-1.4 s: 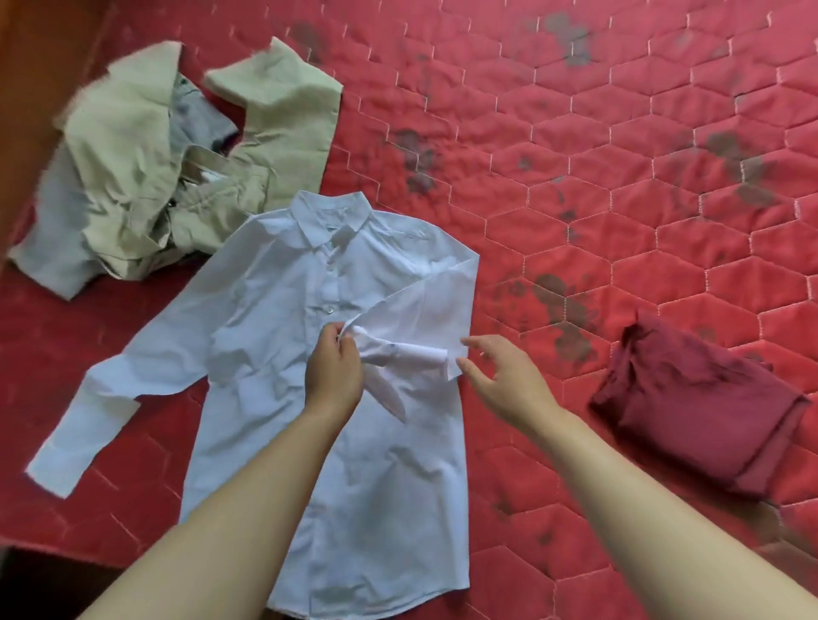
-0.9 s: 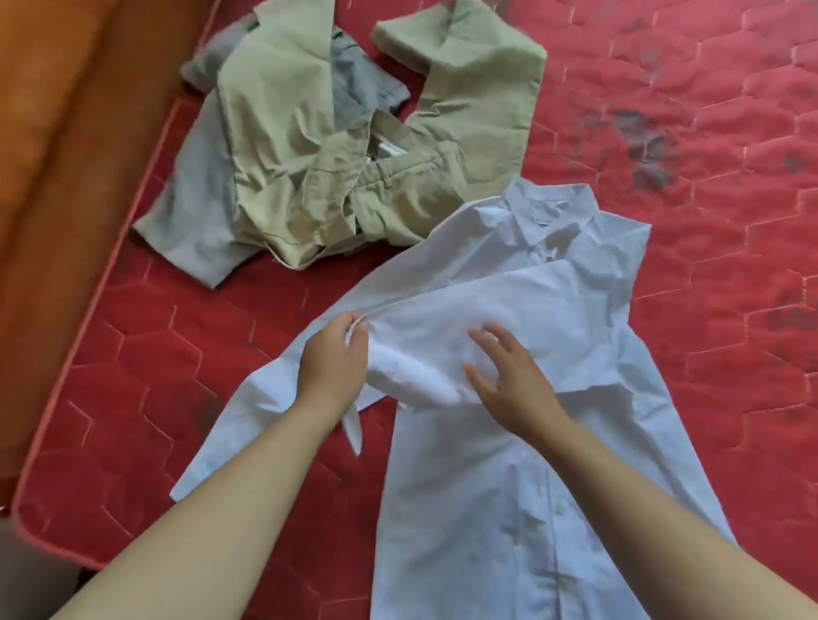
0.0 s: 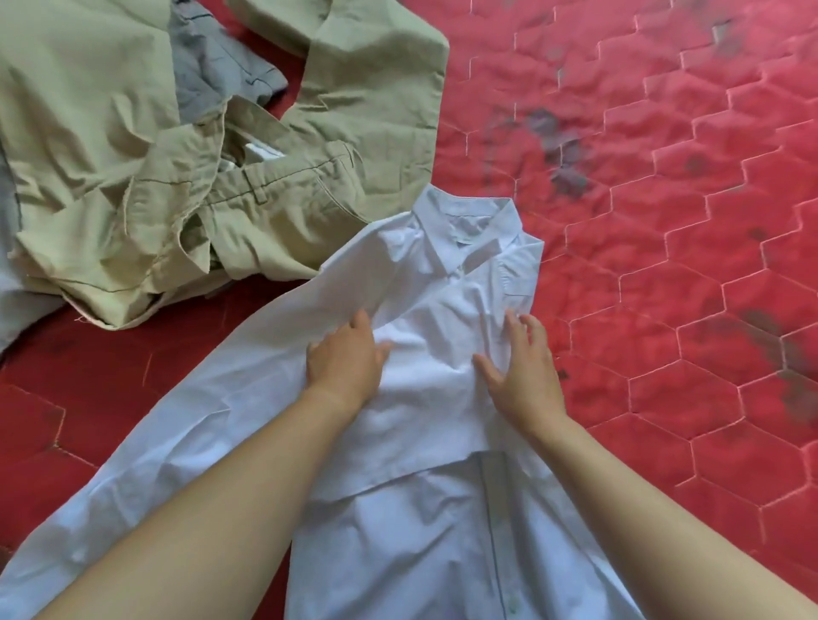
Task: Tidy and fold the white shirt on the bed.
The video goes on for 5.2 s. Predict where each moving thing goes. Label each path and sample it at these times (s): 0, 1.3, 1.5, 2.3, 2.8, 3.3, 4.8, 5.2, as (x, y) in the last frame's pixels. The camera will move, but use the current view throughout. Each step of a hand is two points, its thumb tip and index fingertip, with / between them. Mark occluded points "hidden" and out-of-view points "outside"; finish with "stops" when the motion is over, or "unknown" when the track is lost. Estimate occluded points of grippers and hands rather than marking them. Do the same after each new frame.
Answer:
white long-sleeved shirt: (441, 428) (530, 422) (555, 409) (559, 454) (500, 491) (504, 508) outside outside
left hand: (382, 337)/(361, 323) (498, 260)/(489, 248) (537, 264)/(512, 226) (307, 445)/(278, 395) (204, 451)/(214, 461) (184, 524)/(175, 446) outside outside
right hand: (478, 353)/(509, 308) (639, 314)/(648, 306) (658, 300)/(694, 291) (383, 447)/(389, 408) (359, 456)/(368, 416) (318, 517)/(326, 470) outside outside

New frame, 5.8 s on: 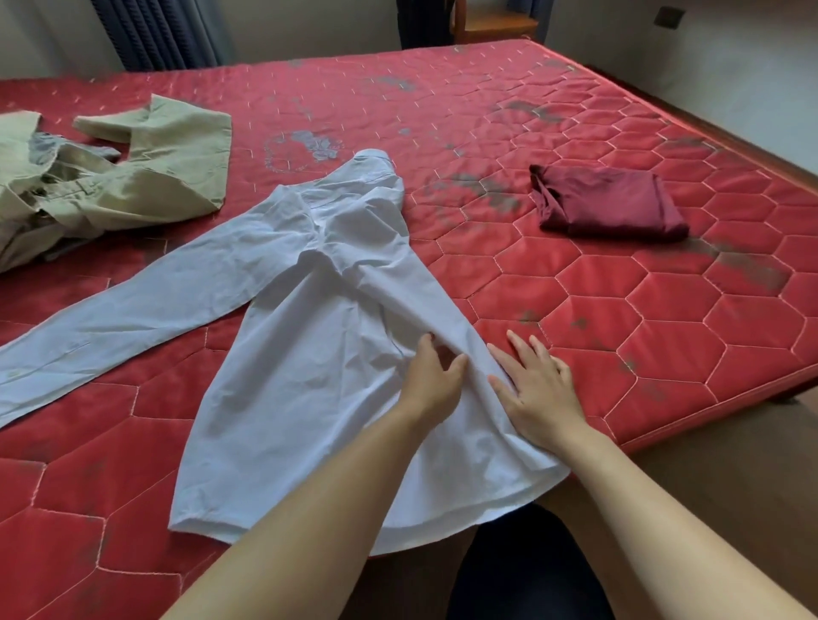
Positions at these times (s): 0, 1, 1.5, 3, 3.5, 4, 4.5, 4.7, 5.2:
white long-sleeved shirt: (351, 332) (319, 333) (383, 325) (369, 324) (376, 329) (364, 343) (355, 346) (355, 337) (360, 307)
left hand: (465, 354)/(447, 340) (277, 381)/(252, 360) (385, 391)/(361, 344) (322, 300)/(305, 311) (316, 318)/(291, 308) (301, 377)/(282, 363) (282, 408)/(279, 388) (293, 397)/(279, 359) (320, 339)/(319, 318)
right hand: (491, 375)/(489, 343) (365, 368)/(364, 342) (477, 342)/(480, 331) (405, 337)/(403, 319) (446, 340)/(458, 313) (422, 382)/(437, 343) (353, 421)/(363, 389) (352, 383)/(356, 349) (370, 340)/(370, 313)

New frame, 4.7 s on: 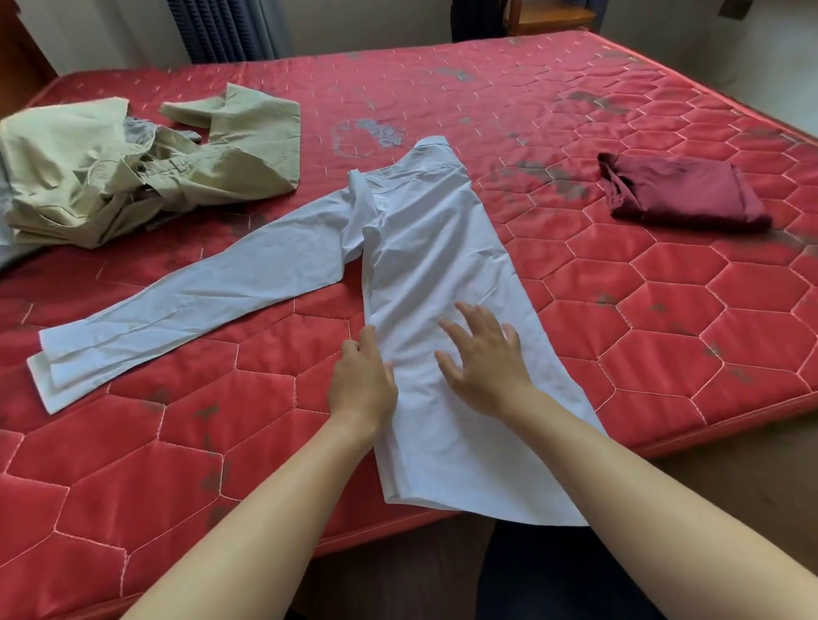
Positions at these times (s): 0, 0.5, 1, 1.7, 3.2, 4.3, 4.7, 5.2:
white long-sleeved shirt: (441, 307) (438, 282) (420, 236) (406, 220) (379, 199) (427, 260) (433, 238) (432, 249)
left hand: (384, 360)/(369, 325) (402, 310)/(398, 291) (313, 226)/(315, 229) (285, 229)/(271, 222) (164, 257)/(155, 258) (397, 278)/(366, 288) (393, 244)/(376, 232) (415, 289)/(370, 260)
right hand: (438, 351)/(439, 320) (448, 313)/(445, 289) (362, 207)/(366, 200) (365, 203)/(369, 189) (311, 245)/(311, 222) (450, 274)/(460, 270) (497, 302)/(481, 281) (478, 303)/(479, 273)

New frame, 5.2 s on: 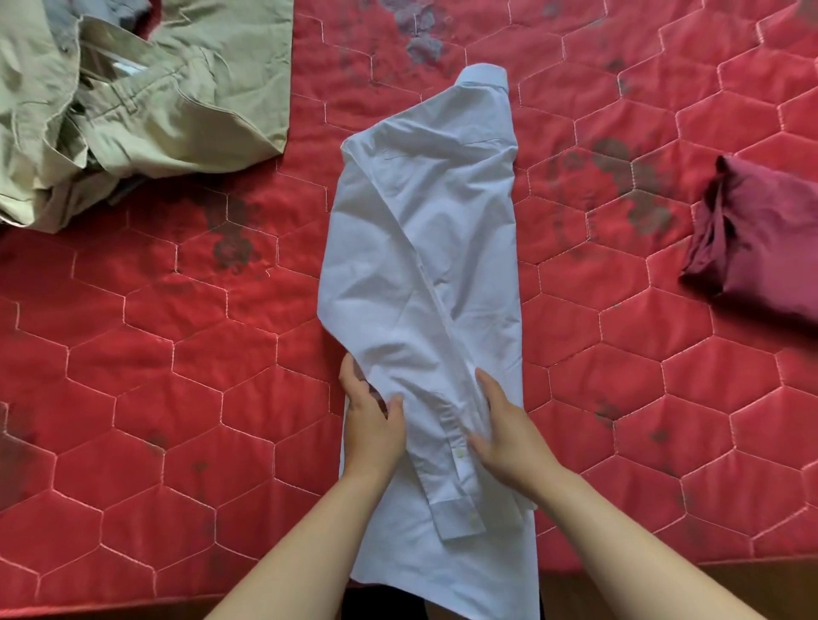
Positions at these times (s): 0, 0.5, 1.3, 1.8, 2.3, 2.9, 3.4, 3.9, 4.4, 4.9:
white long-sleeved shirt: (428, 332) (425, 330) (433, 332) (446, 367) (442, 384) (439, 382) (436, 366) (438, 340) (445, 269) (455, 225)
left hand: (396, 395)/(351, 349) (373, 363)/(335, 314) (396, 406)/(371, 355) (413, 454)/(379, 395) (448, 506)/(397, 453) (394, 530)/(371, 480) (393, 478)/(358, 430) (397, 268)/(390, 242) (400, 193)/(406, 162) (453, 230)/(443, 197)
right hand: (458, 424)/(476, 363) (450, 345)/(450, 322) (466, 436)/(493, 398) (495, 501)/(523, 459) (490, 540)/(504, 499) (492, 555)/(517, 512) (487, 513)/(512, 459) (476, 294)/(511, 260) (496, 178)/(510, 150) (466, 205)/(470, 167)

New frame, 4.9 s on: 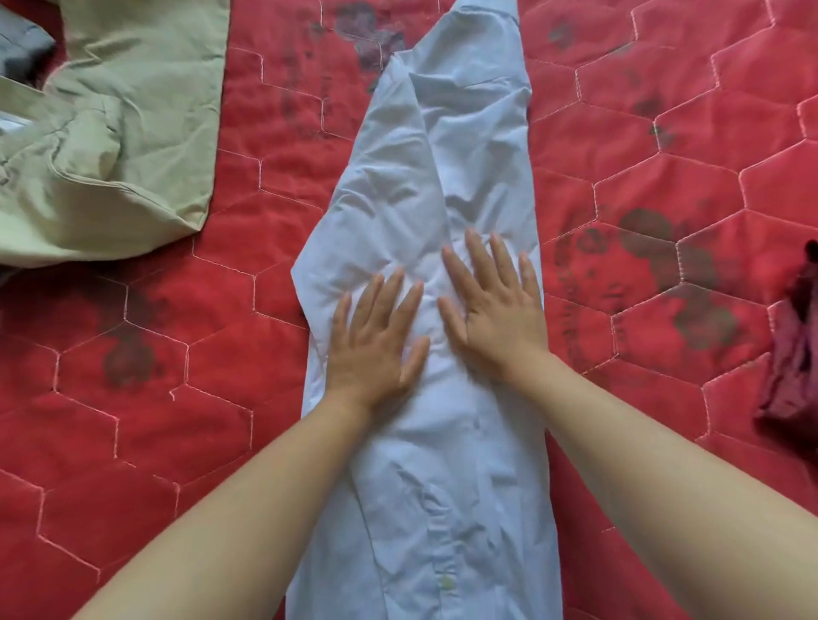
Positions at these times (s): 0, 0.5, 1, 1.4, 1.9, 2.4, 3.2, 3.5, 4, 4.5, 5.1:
white long-sleeved shirt: (428, 326) (422, 358) (418, 390) (420, 448) (424, 276) (419, 276) (445, 368) (446, 304) (447, 321) (444, 314) (437, 318)
left hand: (422, 338)/(413, 287) (347, 511)/(336, 453) outside/(345, 553) outside (371, 260)/(342, 214) (357, 281)/(287, 226) (359, 369)/(312, 303) (341, 199)/(277, 133) (440, 302)/(428, 249) (421, 359)/(426, 316) (377, 497)/(404, 446)
right hand: (443, 299)/(449, 246) (508, 533)/(523, 470) outside/(549, 563) outside/(627, 577) (537, 221)/(537, 220) (458, 246)/(501, 221) (533, 346)/(546, 347) (535, 176)/(551, 163) (464, 268)/(462, 217) (485, 358)/(480, 319) (518, 472)/(505, 449)

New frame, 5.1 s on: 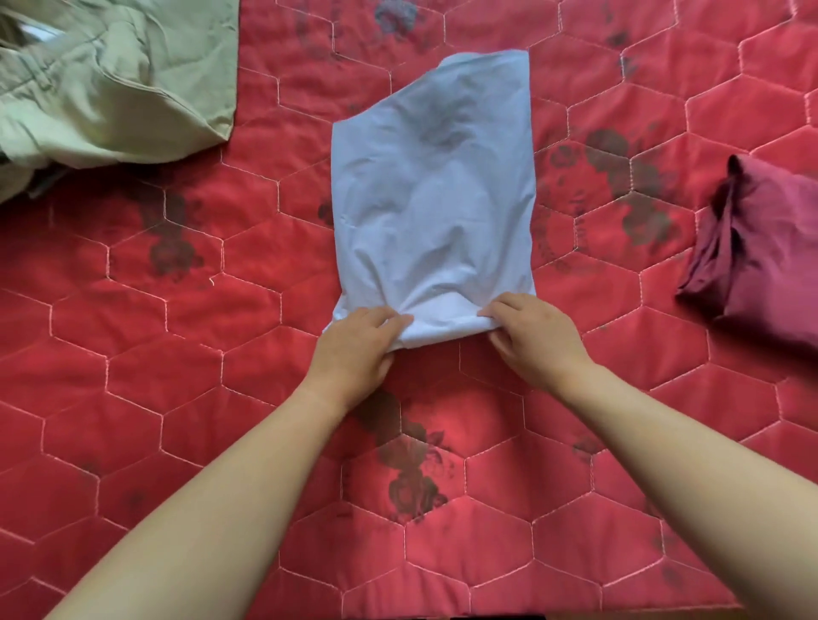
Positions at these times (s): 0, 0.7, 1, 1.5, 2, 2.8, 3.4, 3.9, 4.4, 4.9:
white long-sleeved shirt: (435, 211) (447, 262) (439, 255) (442, 268) (444, 271) (447, 272) (463, 303) (700, 289) outside outside
left hand: (386, 352)/(406, 316) (368, 214)/(376, 183) (433, 244)/(422, 194) (415, 256)/(388, 207) (425, 259)/(392, 207) (439, 318)/(432, 270) (413, 266)/(363, 260) (643, 208)/(570, 179) (813, 215)/(743, 177) (776, 236)/(739, 186)
right hand: (494, 331)/(485, 317) (502, 182)/(507, 166) (455, 221)/(452, 186) (485, 219)/(492, 180) (501, 220)/(503, 181) (504, 258)/(545, 214) (528, 271)/(549, 243) outside outside outside

